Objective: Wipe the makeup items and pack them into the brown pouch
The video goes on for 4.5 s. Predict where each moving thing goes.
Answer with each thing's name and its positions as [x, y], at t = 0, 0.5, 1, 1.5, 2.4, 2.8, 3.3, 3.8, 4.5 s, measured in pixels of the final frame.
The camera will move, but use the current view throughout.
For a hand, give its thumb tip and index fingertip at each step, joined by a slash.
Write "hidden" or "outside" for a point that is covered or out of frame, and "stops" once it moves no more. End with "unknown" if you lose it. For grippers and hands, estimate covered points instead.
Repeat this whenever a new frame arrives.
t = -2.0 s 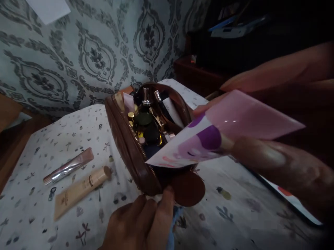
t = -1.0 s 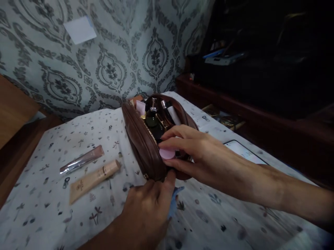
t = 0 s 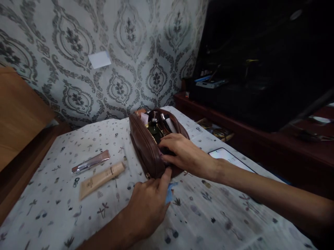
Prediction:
shiny rose-silver tube: [91, 162] [91, 162] [91, 162] [94, 161] [92, 199] [86, 202] [92, 203] [95, 198] [98, 198]
beige cosmetic tube: [102, 179] [102, 179] [102, 179] [95, 182] [106, 170] [110, 170] stops
blue wiping cloth: [170, 193] [162, 197] [104, 174] [86, 166] [76, 204] [45, 193] [87, 185] [90, 184] [92, 201]
left hand: [164, 193]/[170, 170] [165, 194]/[167, 170] [105, 173]/[106, 165] [86, 167]/[87, 163] [79, 194]/[82, 197] [40, 198]/[46, 190] [86, 189]/[87, 185] [88, 186]/[89, 189] [85, 199]/[92, 192]
right hand: [160, 155]/[158, 153] [154, 156]/[147, 127] [141, 165]/[129, 159] [113, 178]/[106, 171] [109, 182]/[107, 176] [86, 226]/[83, 210] [101, 212]/[98, 204] [103, 208]/[102, 196] [103, 203]/[104, 191]

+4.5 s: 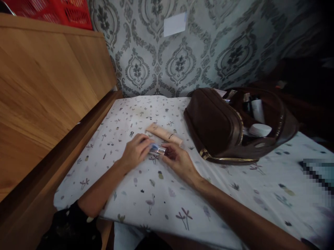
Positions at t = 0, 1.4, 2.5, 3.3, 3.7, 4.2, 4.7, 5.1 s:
shiny rose-silver tube: [156, 149] [153, 147] [167, 159] [166, 161] [165, 163] [164, 161] [165, 157] [165, 157]
blue wiping cloth: [153, 148] [146, 140] [148, 147] [142, 152] stops
left hand: [150, 144]/[153, 143] [147, 141]/[149, 137] [152, 143]/[152, 138] [148, 140]/[150, 143] [148, 138]/[148, 146] [147, 137]/[149, 144] [147, 137]/[151, 139] [148, 137]/[151, 139]
right hand: [160, 154]/[160, 147] [162, 148]/[166, 147] [161, 150]/[159, 151] [162, 153]/[157, 156] [158, 161]/[156, 150] [159, 160]/[160, 161] [164, 154]/[160, 150] [161, 166]/[159, 147]

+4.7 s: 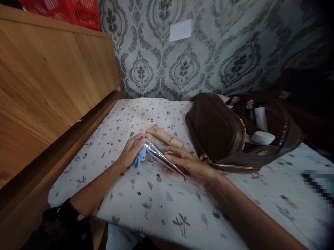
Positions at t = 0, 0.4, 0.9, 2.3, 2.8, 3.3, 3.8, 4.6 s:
shiny rose-silver tube: [164, 159] [164, 159] [163, 157] [166, 163] [161, 158] [159, 156] [157, 155] [160, 153]
blue wiping cloth: [139, 153] [139, 152] [140, 151] [139, 152] [138, 151] [138, 151] [141, 150] [131, 143]
left hand: [147, 137]/[151, 140] [148, 138]/[151, 140] [147, 137]/[148, 138] [147, 141]/[151, 136] [147, 138]/[148, 137] [147, 138]/[148, 137] [140, 133]/[146, 131] [130, 127]/[129, 131]
right hand: [163, 156]/[159, 152] [160, 168]/[158, 149] [160, 164]/[160, 149] [163, 152]/[157, 154] [157, 164]/[157, 153] [160, 168]/[157, 154] [163, 166]/[157, 150] [164, 156]/[158, 153]

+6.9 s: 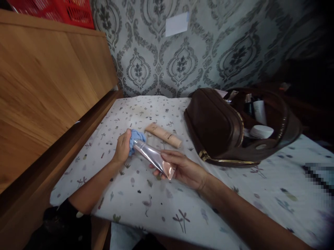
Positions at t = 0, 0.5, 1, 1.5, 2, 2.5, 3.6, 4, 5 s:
shiny rose-silver tube: [154, 159] [153, 157] [152, 157] [155, 161] [160, 150] [157, 150] [155, 150] [159, 151] [158, 134]
blue wiping cloth: [136, 139] [135, 139] [148, 138] [157, 140] [146, 146] [150, 145] [167, 151] [145, 142] [152, 144]
left hand: [130, 127]/[133, 143] [130, 127]/[138, 135] [154, 141]/[158, 144] [156, 144]/[164, 146] [144, 147]/[148, 147] [144, 149]/[153, 147] [156, 158]/[170, 155] [141, 150]/[149, 140] [151, 133]/[151, 132]
right hand: [159, 154]/[152, 155] [153, 161]/[152, 156] [150, 161]/[155, 167] [164, 145]/[162, 138] [172, 138]/[174, 138] [167, 144]/[165, 136] [171, 147]/[168, 148] [171, 145]/[173, 154] [175, 150]/[166, 144]

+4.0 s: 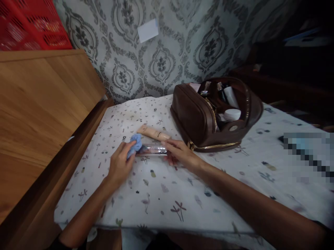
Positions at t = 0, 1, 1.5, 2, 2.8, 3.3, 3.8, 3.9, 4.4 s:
shiny rose-silver tube: [149, 150] [143, 135] [150, 131] [157, 130] [267, 67] [269, 71] [239, 78] [231, 81] [210, 92]
blue wiping cloth: [135, 144] [140, 145] [148, 151] [145, 148] [187, 107] hidden hidden hidden hidden
left hand: [133, 153]/[139, 142] [137, 135]/[138, 134] [155, 150]/[152, 141] [154, 153]/[149, 146] [185, 109]/[190, 99] [198, 81]/[204, 82] [187, 89]/[198, 96] [185, 89]/[196, 97] [185, 90]/[194, 97]
right hand: [158, 142]/[163, 150] [158, 146]/[153, 143] [158, 145]/[154, 142] [158, 149]/[155, 151] [265, 96]/[241, 113] [268, 85]/[263, 81] [238, 88]/[237, 86] [229, 90]/[229, 88] [209, 99]/[209, 101]

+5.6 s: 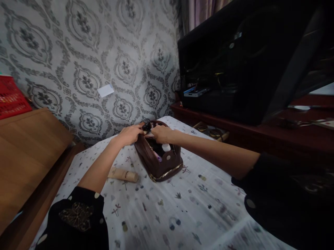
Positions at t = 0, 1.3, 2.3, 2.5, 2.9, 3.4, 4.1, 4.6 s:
shiny rose-silver tube: [149, 135] [155, 140] stops
beige cosmetic tube: [123, 174] [123, 175] [135, 199] [133, 204] [135, 213] [129, 214] [127, 210] [129, 213]
blue wiping cloth: hidden [129, 170] [121, 203] [113, 197] [111, 200] [103, 213] [105, 206] [102, 206]
left hand: [136, 135]/[145, 136] [128, 172]/[130, 166] [122, 183]/[119, 191] [117, 183]/[118, 178] [117, 186]/[117, 196] [110, 191]/[119, 189] [111, 191]/[118, 190] [108, 192]/[116, 187]
right hand: [155, 139]/[153, 135] [136, 188]/[133, 175] [124, 178]/[124, 189] [124, 182]/[121, 197] [117, 218]/[124, 208] [115, 215]/[120, 209] [115, 210]/[122, 201] [118, 200]/[117, 197]

